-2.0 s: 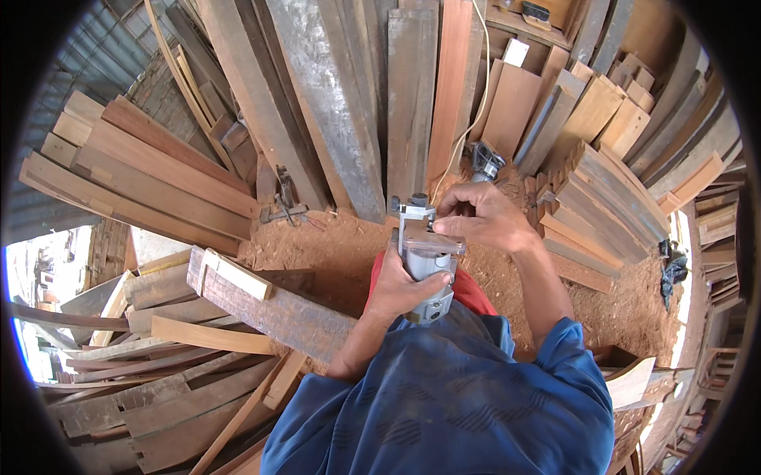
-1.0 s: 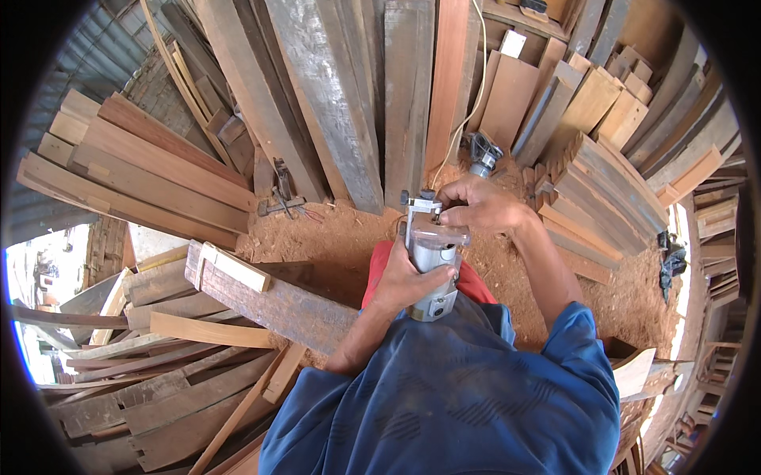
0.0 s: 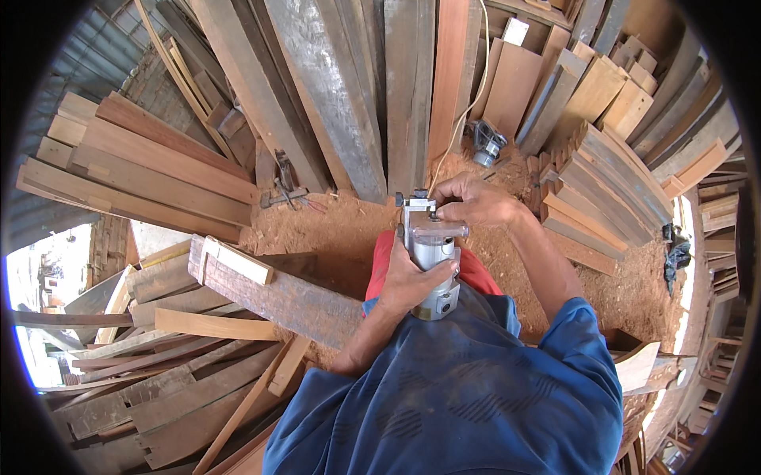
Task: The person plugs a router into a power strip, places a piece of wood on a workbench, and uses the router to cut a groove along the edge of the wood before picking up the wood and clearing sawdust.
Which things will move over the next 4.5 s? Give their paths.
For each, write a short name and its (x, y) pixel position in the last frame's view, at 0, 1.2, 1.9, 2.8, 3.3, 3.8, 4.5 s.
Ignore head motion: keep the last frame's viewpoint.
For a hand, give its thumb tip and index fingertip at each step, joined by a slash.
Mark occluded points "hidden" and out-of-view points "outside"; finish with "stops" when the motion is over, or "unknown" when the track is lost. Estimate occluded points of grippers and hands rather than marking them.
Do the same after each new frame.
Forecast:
silver trim router with clear base plate: (432, 256) (419, 268) (428, 285) (386, 296) (394, 295) stops
left hand: (453, 264)/(435, 231) (425, 265)/(426, 240) (438, 285)/(434, 254) (386, 295)/(379, 269) (393, 293)/(384, 266) (397, 295)/(388, 267) (401, 294)/(394, 264)
right hand: (440, 217)/(438, 218) (455, 272)/(451, 262) (460, 297)/(458, 284) (405, 278)/(423, 295) (422, 280)/(430, 294) (420, 278)/(425, 294) (427, 291)/(425, 288)

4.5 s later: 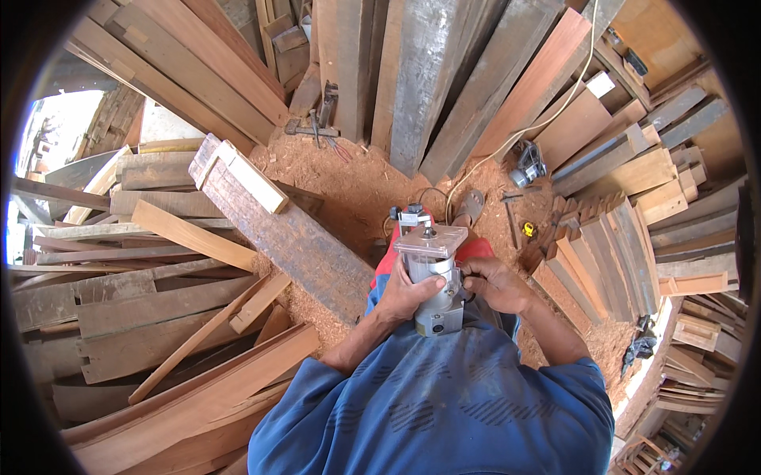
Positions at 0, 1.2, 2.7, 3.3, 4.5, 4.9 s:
silver trim router with clear base plate: (432, 277) (446, 249) (457, 244) (456, 247) (443, 254) (443, 252)
left hand: (443, 281)/(439, 246) (456, 247)/(458, 219) (473, 253)/(464, 217) (471, 255)/(459, 215) (436, 250)/(453, 229) (439, 250)/(454, 227)
right hand: (461, 285)/(458, 281) (478, 265)/(477, 249) (481, 294)/(462, 269) (475, 293)/(458, 273) (479, 264)/(470, 250) (479, 267)/(479, 254)

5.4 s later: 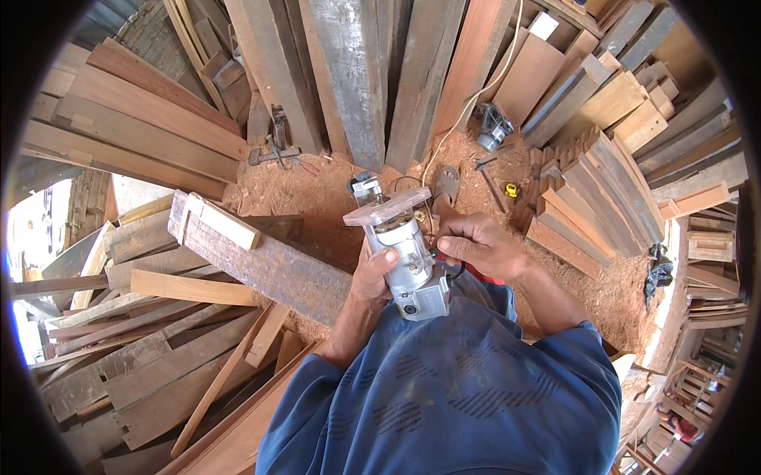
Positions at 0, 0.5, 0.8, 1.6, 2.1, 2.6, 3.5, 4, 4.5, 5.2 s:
silver trim router with clear base plate: (403, 251) (405, 250) (402, 243) (414, 239) stops
left hand: (396, 252)/(412, 222) (397, 248)/(411, 220) (394, 245)/(407, 207) (427, 249)/(414, 208) (428, 250)/(417, 211) (430, 248)/(415, 210) (431, 255)/(420, 214) (429, 257)/(423, 213) (429, 259)/(424, 215) (434, 252)/(421, 213)
right hand: (437, 244)/(439, 255) (442, 248)/(434, 241) (474, 271)/(475, 248) (433, 308)/(428, 269) (439, 306)/(428, 265) (436, 303)/(430, 259) stops

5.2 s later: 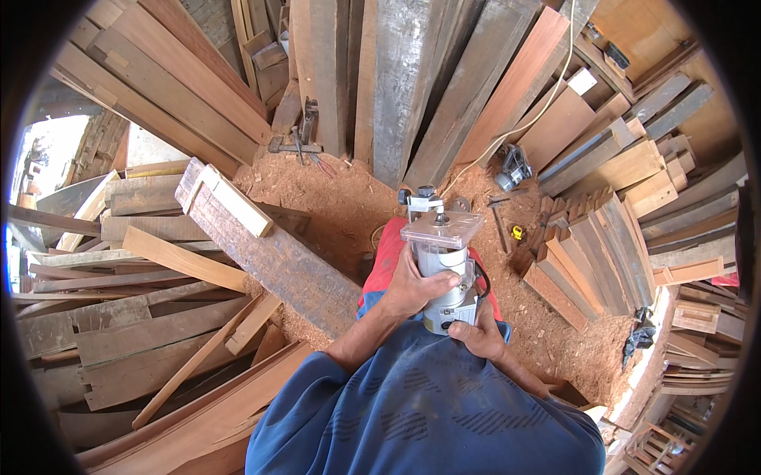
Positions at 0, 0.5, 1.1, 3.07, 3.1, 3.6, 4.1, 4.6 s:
silver trim router with clear base plate: (442, 267) (443, 266) (438, 272) (450, 301) stops
left hand: (459, 280)/(451, 240) (457, 273)/(450, 237) (457, 277)/(442, 239) (467, 308)/(454, 267) (467, 308)/(454, 267) stops
right hand: (449, 328)/(449, 284) (448, 330)/(447, 286) (454, 333)/(444, 287) (460, 257)/(469, 258) (459, 257)/(472, 258) (470, 261)/(476, 260) stops

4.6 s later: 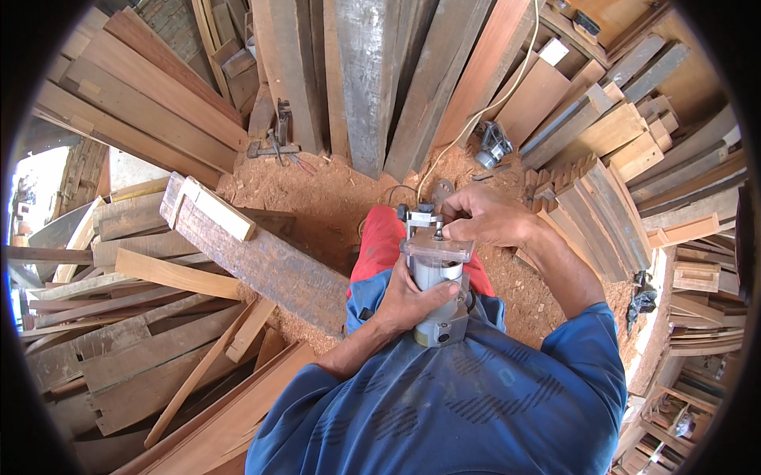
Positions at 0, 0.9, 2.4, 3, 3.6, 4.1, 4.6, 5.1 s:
silver trim router with clear base plate: (435, 280) (426, 246) (429, 268) (436, 271) stops
left hand: (457, 286)/(441, 248) (446, 249)/(429, 216) (449, 271)/(432, 240) (459, 283)/(442, 237) (457, 283)/(437, 244) stops
right hand: (449, 236)/(455, 236) (443, 315)/(448, 250) (482, 274)/(486, 253) (438, 229)/(452, 227) (449, 234)/(451, 231) stops

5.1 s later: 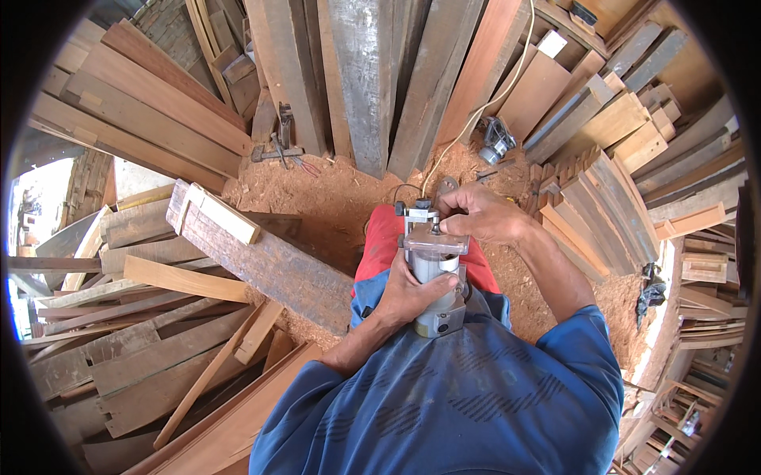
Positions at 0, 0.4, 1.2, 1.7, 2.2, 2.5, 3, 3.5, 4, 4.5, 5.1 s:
left hand: (454, 278)/(438, 243) (456, 278)/(437, 241) (441, 270)/(428, 236) (443, 272)/(432, 238) (441, 271)/(433, 240) (440, 274)/(433, 242) (440, 275)/(434, 244) (414, 260)/(431, 240) (424, 269)/(433, 240) (435, 284)/(433, 241) (439, 296)/(430, 238)
right hand: (446, 229)/(447, 232) (470, 216)/(464, 204) (458, 279)/(451, 264) (453, 260)/(449, 274) (454, 285)/(451, 267) (459, 280)/(452, 268) (457, 267)/(452, 278) (449, 283)/(452, 263) (452, 280)/(454, 270) (456, 273)/(452, 283) (460, 277)/(459, 293)

